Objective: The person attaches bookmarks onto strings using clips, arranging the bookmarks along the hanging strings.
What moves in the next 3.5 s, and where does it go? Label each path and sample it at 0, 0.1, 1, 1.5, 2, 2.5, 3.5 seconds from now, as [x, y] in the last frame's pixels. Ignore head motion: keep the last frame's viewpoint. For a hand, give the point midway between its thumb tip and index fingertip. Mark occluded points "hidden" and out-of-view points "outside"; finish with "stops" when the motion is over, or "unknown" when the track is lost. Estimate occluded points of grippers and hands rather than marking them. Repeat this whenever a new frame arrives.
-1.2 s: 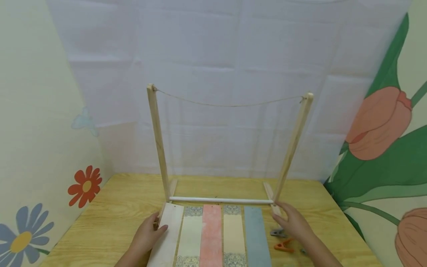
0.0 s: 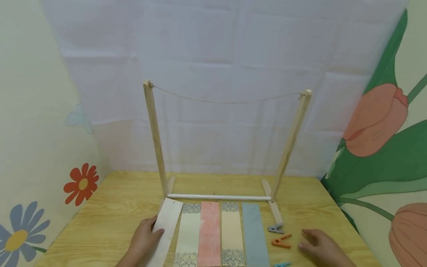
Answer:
plain off-white bookmark: [164, 231] [164, 231] [163, 231] [163, 228] [168, 208] [174, 183] [180, 145]
gray clip: [304, 246] [304, 246] [307, 247] [309, 232] [296, 204] [276, 179] [236, 132]
left hand: [152, 223] [152, 223] [147, 222] [146, 219] [150, 199] [157, 176] [161, 141]
right hand: [292, 238] [292, 240] [301, 249] [301, 229] [291, 200] [271, 175] [231, 128]

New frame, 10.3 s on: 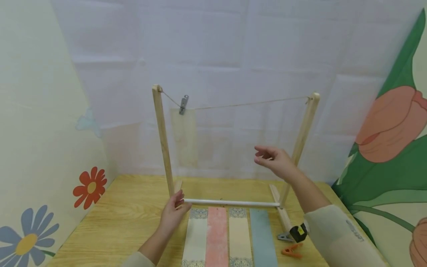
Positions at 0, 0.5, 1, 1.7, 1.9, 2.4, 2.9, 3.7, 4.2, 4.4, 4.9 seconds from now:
orange clip: [290, 251] [290, 251] [290, 251] [290, 251] [290, 251] [290, 251] [290, 251] [291, 251] [290, 245] [289, 243] [292, 233]
left hand: [178, 197] [181, 211] [184, 220] [186, 226] [188, 226] [189, 228] [186, 229] [186, 230] [184, 228] [180, 225] [175, 221]
right hand: [248, 154] [265, 178] [276, 194] [290, 212] [289, 220] [286, 231] [287, 236] [290, 247] [290, 242] [289, 237] [287, 224]

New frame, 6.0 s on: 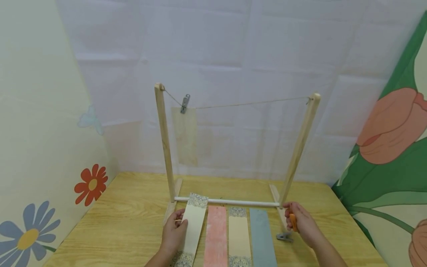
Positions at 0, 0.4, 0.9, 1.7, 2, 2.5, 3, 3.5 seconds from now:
cream bookmark with patterned ends: [191, 230] [192, 230] [194, 225] [198, 204] [202, 188] [209, 164] [210, 148] [210, 142]
orange clip: [293, 221] [288, 215] [278, 201] [265, 180] [262, 173] [258, 164] [251, 155] [244, 133]
left hand: [178, 216] [178, 215] [180, 211] [183, 192] [187, 178] [192, 156] [193, 141] [192, 136]
right hand: [280, 204] [272, 205] [265, 198] [257, 177] [254, 169] [251, 161] [244, 151] [239, 125]

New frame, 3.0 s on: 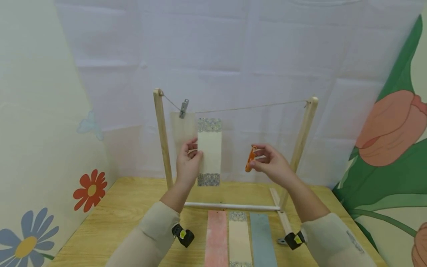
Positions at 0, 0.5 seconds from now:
orange clip: [250, 159] [243, 136]
right hand: [243, 154] [238, 128]

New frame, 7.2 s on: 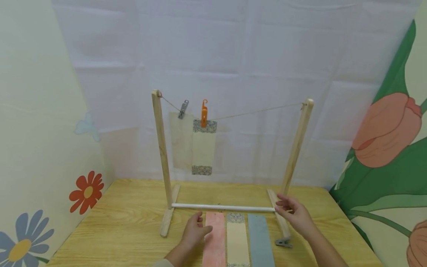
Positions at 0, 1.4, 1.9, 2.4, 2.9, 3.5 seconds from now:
pink bookmark: [214, 243] [215, 243] [210, 241] [209, 239] [209, 238] [207, 236]
gray clip: [283, 243] [283, 243] [283, 243] [283, 242] [283, 241] [285, 229]
left hand: [199, 220] [206, 227] [204, 228] [202, 229] [200, 228] [194, 222]
right hand: [269, 201] [275, 224] [277, 235] [279, 242] [279, 241] [280, 228]

